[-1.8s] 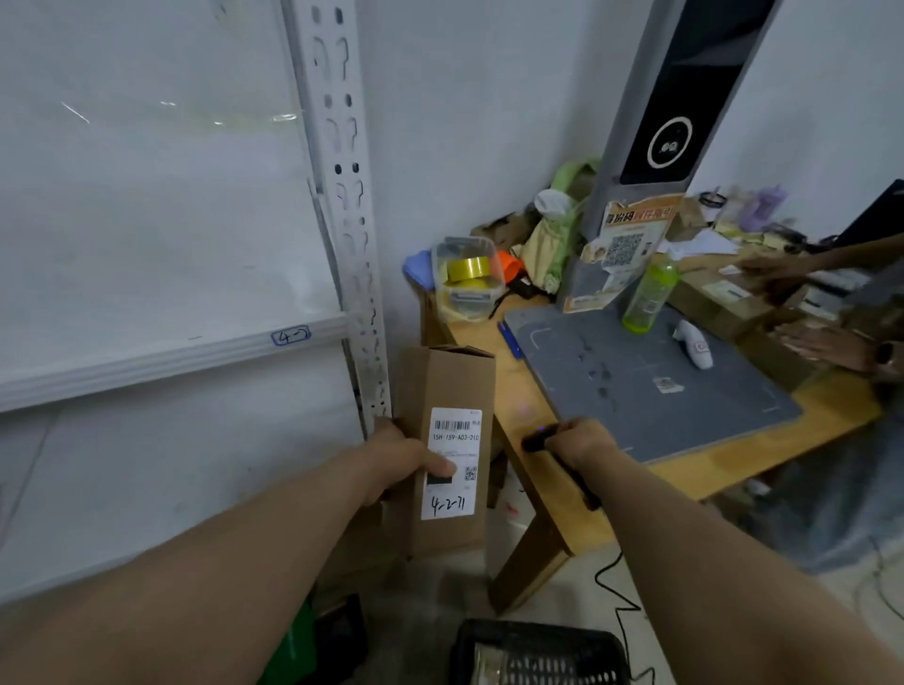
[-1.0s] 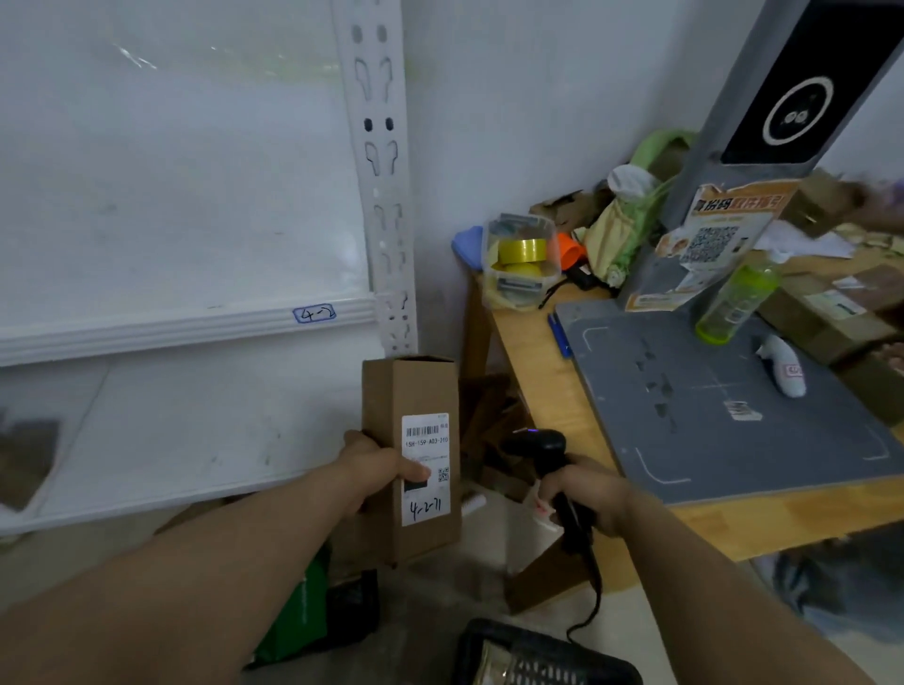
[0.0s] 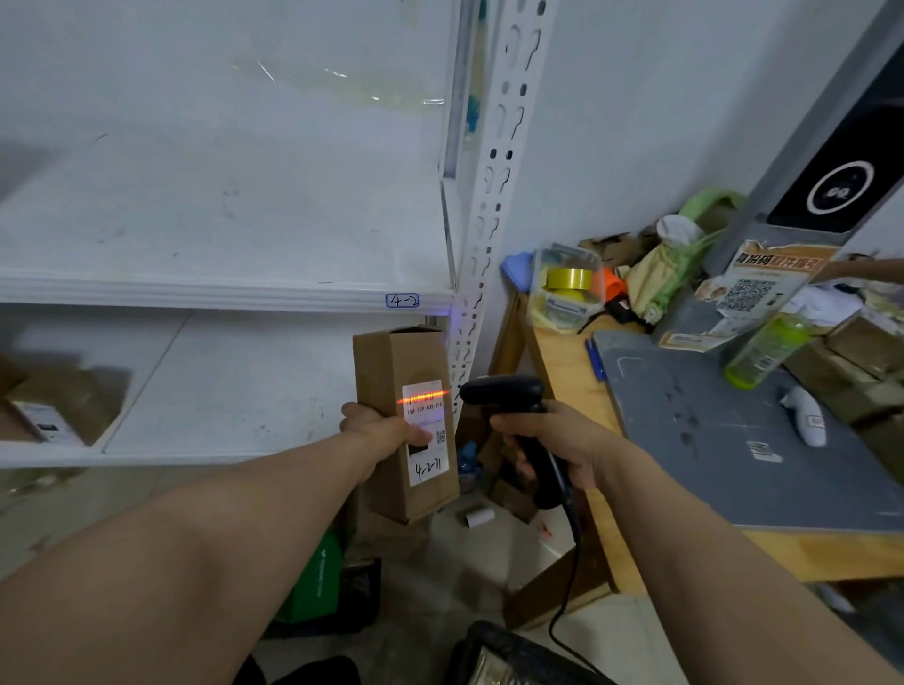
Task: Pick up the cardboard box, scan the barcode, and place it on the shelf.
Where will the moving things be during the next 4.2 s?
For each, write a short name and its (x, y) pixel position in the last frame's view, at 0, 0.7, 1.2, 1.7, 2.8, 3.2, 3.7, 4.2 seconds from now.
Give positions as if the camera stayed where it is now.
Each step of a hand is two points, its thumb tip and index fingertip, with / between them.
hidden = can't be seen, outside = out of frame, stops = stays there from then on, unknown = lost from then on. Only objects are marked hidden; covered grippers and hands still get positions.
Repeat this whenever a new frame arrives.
tall cardboard box marked 4-2-11: (408, 421) (473, 437) (513, 429) (462, 444) outside outside outside outside
black corded barcode scanner: (520, 411) (612, 447) (619, 475) hidden hidden hidden hidden hidden
left hand: (433, 440)/(377, 415) (465, 471)/(431, 429) (490, 470)/(459, 424) (451, 482)/(419, 425) outside outside outside outside
right hand: (492, 429)/(495, 427) (605, 473)/(605, 468) (620, 494)/(622, 502) (544, 436)/(547, 395) (73, 388)/(119, 350) (60, 381)/(97, 342) (53, 384)/(88, 341) (75, 381)/(105, 330)

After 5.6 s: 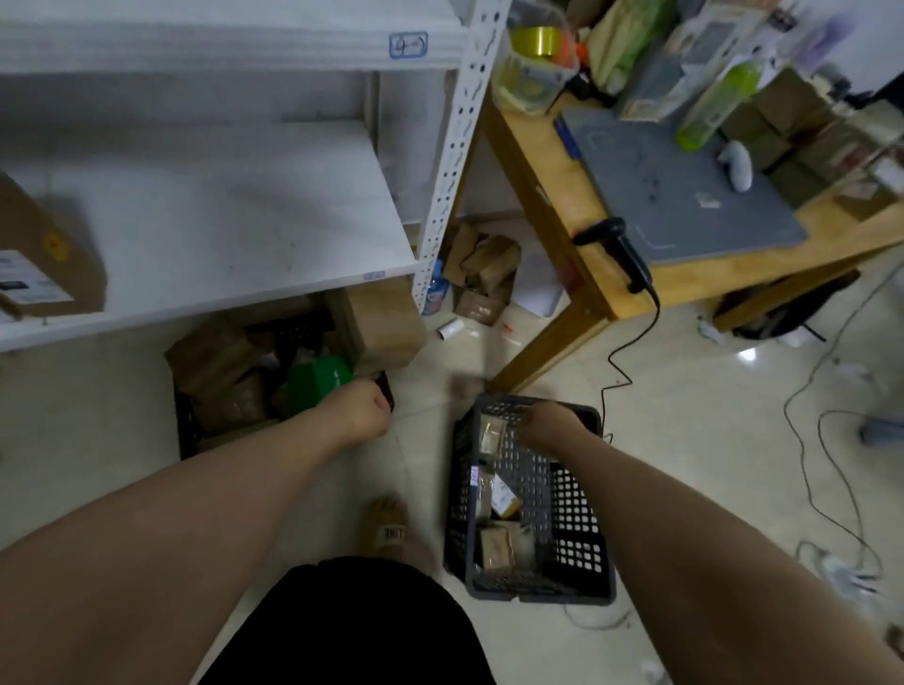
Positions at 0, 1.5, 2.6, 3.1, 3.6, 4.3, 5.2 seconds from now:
small cardboard box marked 3-1-3: (496, 548) (505, 544) (595, 451) (614, 354) (513, 255) (408, 217) (559, 187)
left hand: (380, 422)/(385, 421) (444, 526)/(439, 528) (561, 427)/(547, 450) (567, 397)/(544, 300) (488, 245)/(471, 245) (357, 241)/(386, 177) (566, 185)/(550, 186)
right hand: (525, 433)/(529, 433) (492, 541)/(511, 524) (616, 447)/(592, 443) (667, 307)/(600, 341) (538, 266)/(529, 205) (436, 216)/(423, 210) (567, 216)/(544, 201)

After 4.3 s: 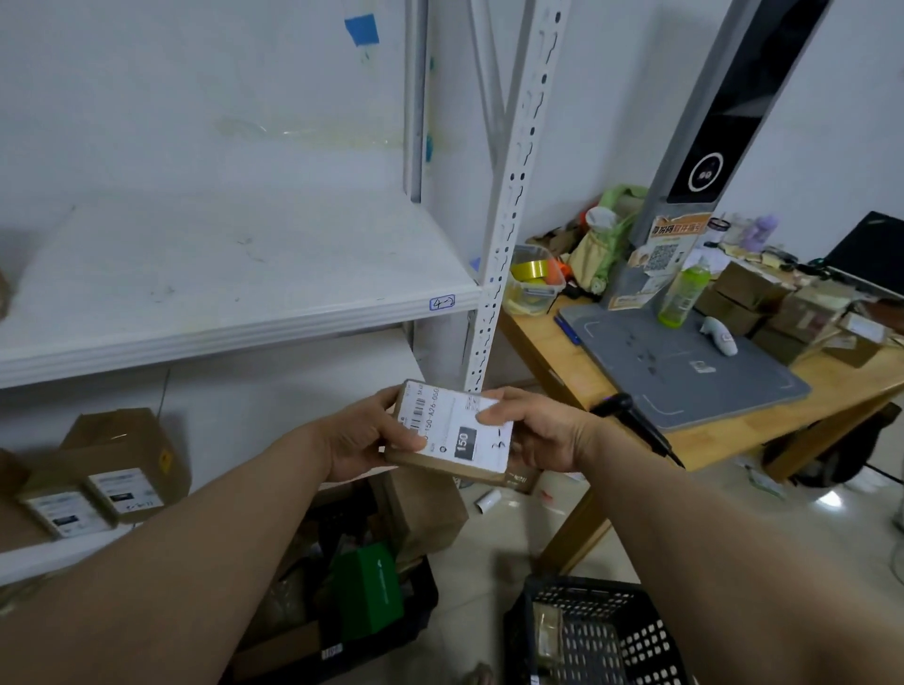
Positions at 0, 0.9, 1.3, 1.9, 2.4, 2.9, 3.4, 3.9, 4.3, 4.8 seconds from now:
black corded barcode scanner: (627, 412) (627, 412) (613, 408) (600, 402) (595, 377) (598, 370) (624, 396) (647, 415) hidden hidden
small cardboard box marked 3-1-3: (456, 435) (558, 388) (553, 401) (526, 406) (516, 403) (518, 397) (545, 390) (540, 399) (478, 415) (161, 437)
left hand: (420, 456)/(436, 402) (570, 382)/(558, 382) (566, 397)/(521, 388) (541, 403)/(496, 397) (529, 401)/(487, 397) (531, 395)/(489, 391) (557, 389)/(514, 380) (549, 397)/(511, 387) (492, 418)/(454, 396) (165, 445)/(153, 407)
right hand: (475, 430)/(463, 420) (576, 405)/(556, 390) (628, 399)/(637, 385) (596, 410)/(589, 408) (585, 389)/(573, 388) (584, 388)/(579, 388) (617, 411)/(623, 409) (593, 386)/(587, 361) (495, 397)/(470, 372) (167, 397)/(171, 346)

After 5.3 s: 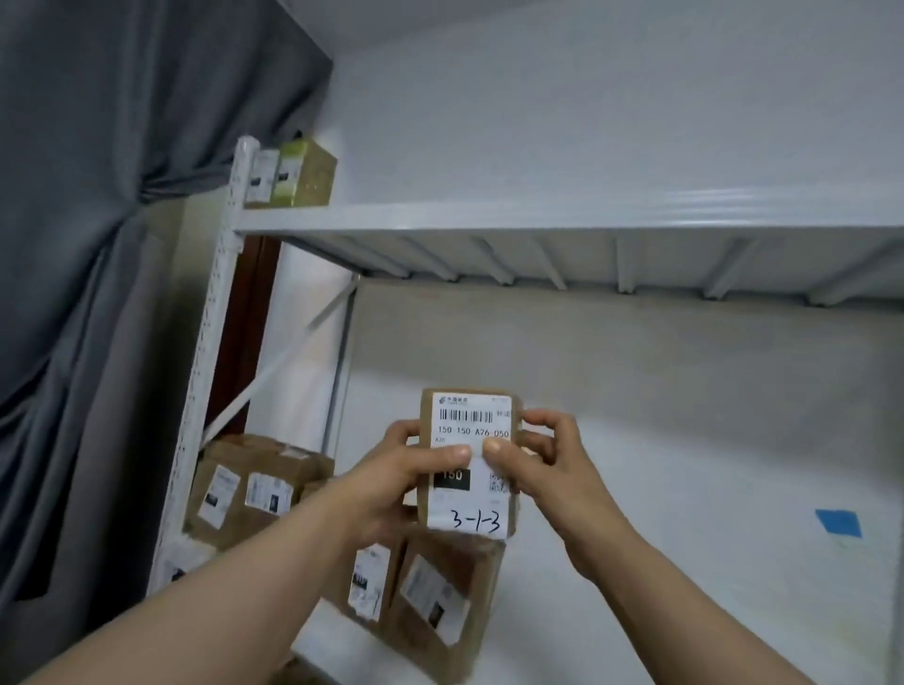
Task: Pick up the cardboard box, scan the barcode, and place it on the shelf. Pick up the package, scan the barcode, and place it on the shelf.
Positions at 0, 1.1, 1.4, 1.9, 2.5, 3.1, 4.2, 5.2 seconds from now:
small cardboard box marked 3-1-3: (470, 463) (317, 158) (325, 170) (321, 179) (304, 181) hidden hidden hidden
left hand: (473, 466)/(445, 431) (306, 190)/(311, 169) (309, 194)/(312, 177) (302, 200)/(283, 162) (285, 201)/(281, 176) (369, 295)/(368, 293) outside unknown
right hand: (486, 446)/(520, 415) (315, 169)/(341, 140) (335, 175)/(354, 158) (333, 188)/(342, 192) (310, 177)/(327, 184) (406, 278)/(414, 285) unknown

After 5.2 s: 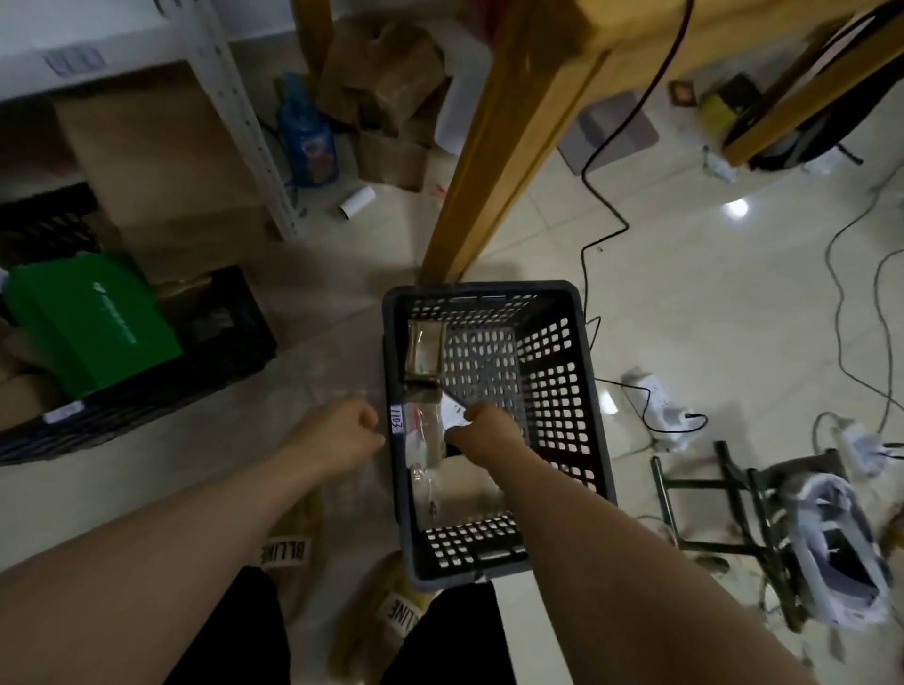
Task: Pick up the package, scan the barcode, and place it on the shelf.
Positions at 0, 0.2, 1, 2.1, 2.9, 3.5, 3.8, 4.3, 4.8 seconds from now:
taped cardboard package marked 4-3-4: (424, 432) (424, 432) (424, 439) outside hidden hidden hidden outside outside
left hand: (385, 434)/(378, 426) (373, 409)/(372, 400) (362, 386)/(365, 383) unknown
right hand: (448, 431)/(467, 418) (422, 398)/(425, 402) (406, 396)/(443, 388) outside unknown

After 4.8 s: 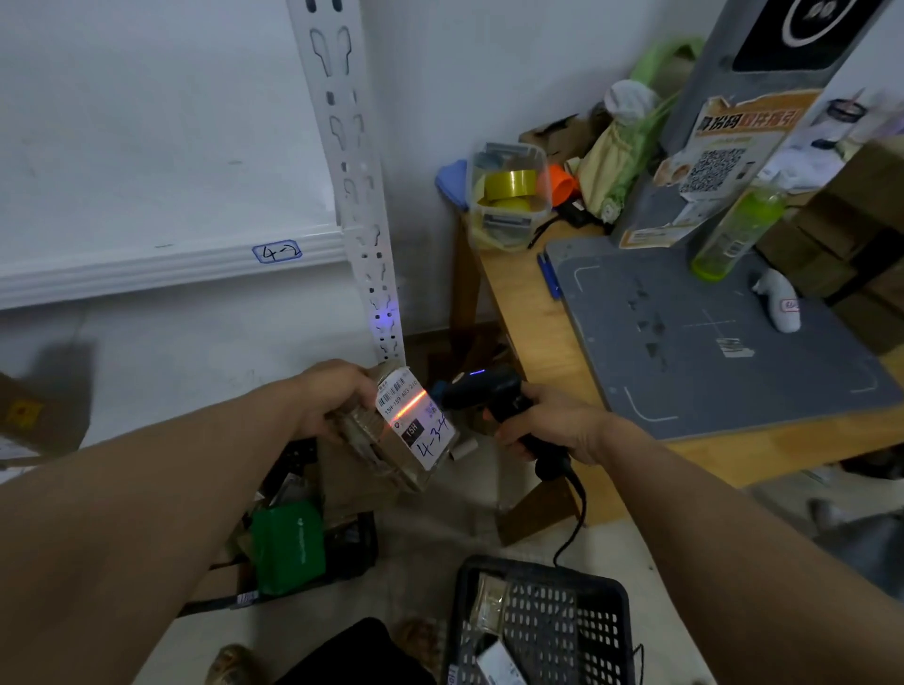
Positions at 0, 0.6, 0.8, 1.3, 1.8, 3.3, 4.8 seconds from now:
black corded barcode scanner: (501, 400) (492, 385) (491, 384) (585, 376) (584, 406) hidden hidden
taped cardboard package marked 4-3-4: (401, 427) (389, 420) (394, 417) (446, 411) (456, 415) hidden hidden
left hand: (371, 409)/(386, 396) (366, 406)/(378, 388) (370, 403)/(381, 387) (428, 398)/(428, 356) (435, 401)/(437, 359) unknown
right hand: (496, 441)/(484, 412) (473, 426)/(474, 413) (474, 425)/(475, 413) (578, 402)/(580, 390) (587, 416)/(604, 405) unknown

